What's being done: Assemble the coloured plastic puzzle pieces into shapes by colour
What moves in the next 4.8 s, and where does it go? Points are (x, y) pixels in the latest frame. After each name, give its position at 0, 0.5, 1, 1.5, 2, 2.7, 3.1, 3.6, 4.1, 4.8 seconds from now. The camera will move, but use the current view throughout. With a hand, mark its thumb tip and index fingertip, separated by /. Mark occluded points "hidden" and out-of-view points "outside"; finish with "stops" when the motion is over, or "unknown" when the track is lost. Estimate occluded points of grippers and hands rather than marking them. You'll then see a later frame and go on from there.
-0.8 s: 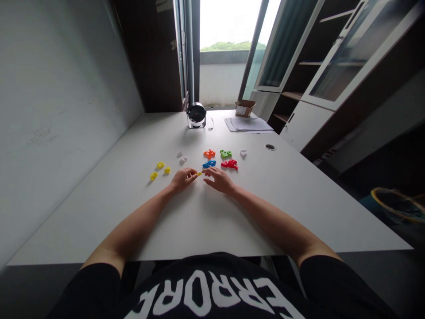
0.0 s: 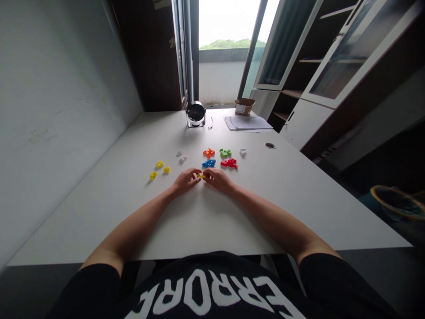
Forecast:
yellow puzzle piece: (202, 176) (201, 176) (201, 175) (200, 174) (199, 175) (200, 175) (201, 173) (201, 176) (201, 176) (242, 162)
left hand: (200, 179)/(202, 174) (200, 180)/(202, 176) (201, 179)/(201, 173) (200, 179)/(202, 171) (197, 176)/(197, 179) (199, 178)/(194, 182) (201, 177)/(200, 177) (200, 180)/(199, 185) (199, 177)/(200, 185) (186, 167)/(186, 162)
right hand: (204, 178)/(204, 177) (204, 177)/(205, 177) (204, 178)/(204, 177) (205, 175)/(205, 179) (205, 179)/(204, 175) (205, 179)/(203, 178) (208, 176)/(208, 177) (207, 176)/(205, 174) (205, 177)/(203, 173) (245, 161)/(247, 162)

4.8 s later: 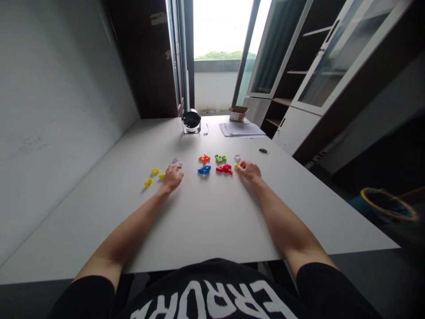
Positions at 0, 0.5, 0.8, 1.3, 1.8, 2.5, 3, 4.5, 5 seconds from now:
white puzzle piece: (179, 165) (186, 168) (191, 170) (199, 174) stops
left hand: (182, 173)/(182, 169) (184, 169)/(184, 165) (188, 173)/(187, 171) (197, 173)/(197, 176) (199, 173)/(202, 174) (205, 178)/(205, 178) (203, 175)/(205, 176) (204, 177)/(204, 171) (202, 174)/(201, 181)
right hand: (240, 167)/(242, 168) (243, 165)/(242, 163) (213, 173)/(210, 175) (203, 182)/(201, 174) (204, 179)/(202, 178) (208, 176)/(207, 177) stops

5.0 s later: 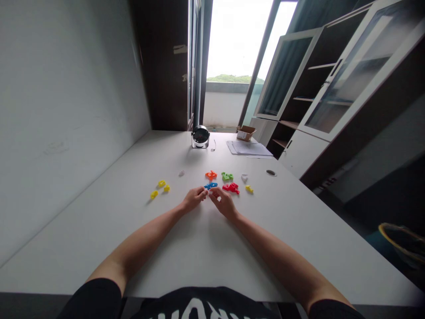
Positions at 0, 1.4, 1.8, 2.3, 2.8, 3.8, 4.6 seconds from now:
white puzzle piece: (208, 193) (246, 177) stops
white puzzle piece: (181, 173) hidden hidden (204, 189) stops
left hand: (208, 191)/(206, 198) (187, 176)/(186, 169) (189, 178)/(192, 176) (202, 183)/(200, 182) (205, 185)/(203, 187) (206, 189)/(208, 186) (203, 191)/(200, 198)
right hand: (211, 195)/(210, 192) (247, 175)/(248, 174) (235, 175)/(233, 171) (206, 194)/(204, 187) (206, 194)/(205, 191) (212, 189)/(211, 196) (208, 195)/(206, 187)

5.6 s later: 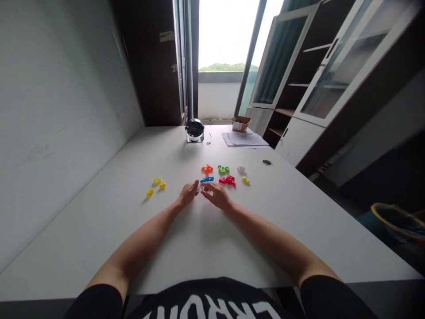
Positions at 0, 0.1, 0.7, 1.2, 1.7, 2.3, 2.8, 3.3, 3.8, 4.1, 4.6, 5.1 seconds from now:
white puzzle piece: (201, 188) (200, 188) (249, 171) stops
yellow puzzle piece: (157, 182) (157, 182) (156, 182) (168, 179) (179, 176) (192, 179) (203, 186) (203, 185) (203, 185) (203, 186) (201, 188) (245, 167)
yellow puzzle piece: (162, 186) (162, 186) (162, 186) (162, 186) (162, 186) (162, 186) (162, 186) (162, 186) (162, 186) (162, 186) (162, 186) (172, 185)
left hand: (198, 181)/(196, 196) (198, 181)/(196, 196) (174, 174)/(173, 174) (177, 179)/(181, 173) (181, 178)/(181, 174) (193, 181)/(193, 178) (200, 184)/(202, 182) (201, 189)/(203, 183) (202, 187)/(203, 185) (201, 184)/(201, 187) (199, 183)/(197, 194) (186, 179)/(187, 179)
right hand: (203, 192)/(201, 186) (203, 192)/(201, 187) (252, 169)/(254, 170) (253, 171)/(252, 169) (219, 175)/(215, 176) (207, 187)/(204, 184) (206, 189)/(202, 184) (205, 187)/(205, 185) (208, 185)/(205, 182) (206, 188)/(203, 183) (203, 191)/(200, 187) (245, 169)/(248, 167)

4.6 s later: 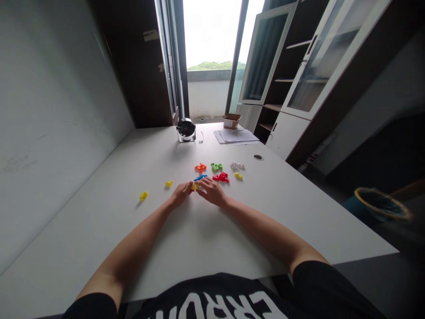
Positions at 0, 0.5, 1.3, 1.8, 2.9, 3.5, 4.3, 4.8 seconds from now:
yellow puzzle piece: (195, 187) (237, 163) (239, 170) (241, 174) stops
yellow puzzle piece: (169, 184) (174, 184) (181, 184) (183, 183) (189, 189) (197, 193) stops
left hand: (192, 182)/(192, 193) (180, 179)/(181, 178) (180, 184)/(186, 180) (182, 184)/(187, 181) (184, 189)/(193, 187) (194, 193)/(197, 191) (195, 188)/(196, 192) (195, 188)/(197, 192)
right hand: (198, 190)/(194, 186) (238, 165)/(240, 163) (233, 167)/(233, 169) (202, 191)/(201, 193) (203, 191)/(202, 194) (202, 192)/(199, 191) (202, 193)/(198, 187) (201, 195)/(200, 192)

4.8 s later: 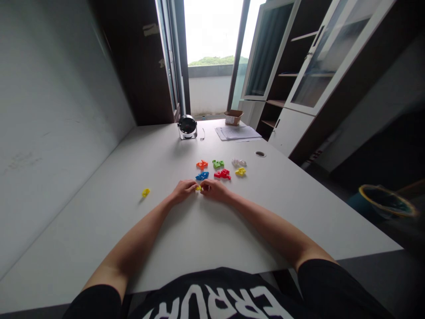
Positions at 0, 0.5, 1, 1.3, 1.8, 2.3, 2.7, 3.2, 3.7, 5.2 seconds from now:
yellow puzzle piece: (199, 189) (200, 185) (200, 182) (200, 184) (201, 185) (202, 184) (222, 163) (242, 169) (241, 170) hidden
left hand: (197, 185)/(198, 189) (199, 188)/(199, 189) (196, 182)/(196, 191) (197, 183)/(196, 193) (198, 184)/(198, 192) (199, 187)/(198, 190) (198, 188)/(200, 189) (197, 188)/(199, 190) (198, 188)/(200, 190) (158, 189)/(154, 184)
right hand: (202, 192)/(201, 189) (202, 188)/(204, 188) (203, 188)/(200, 180) (203, 188)/(199, 181) (203, 188)/(199, 183) (202, 187)/(200, 182) (225, 166)/(223, 162) (245, 165)/(246, 166) (244, 165)/(246, 167) (242, 162)/(241, 163)

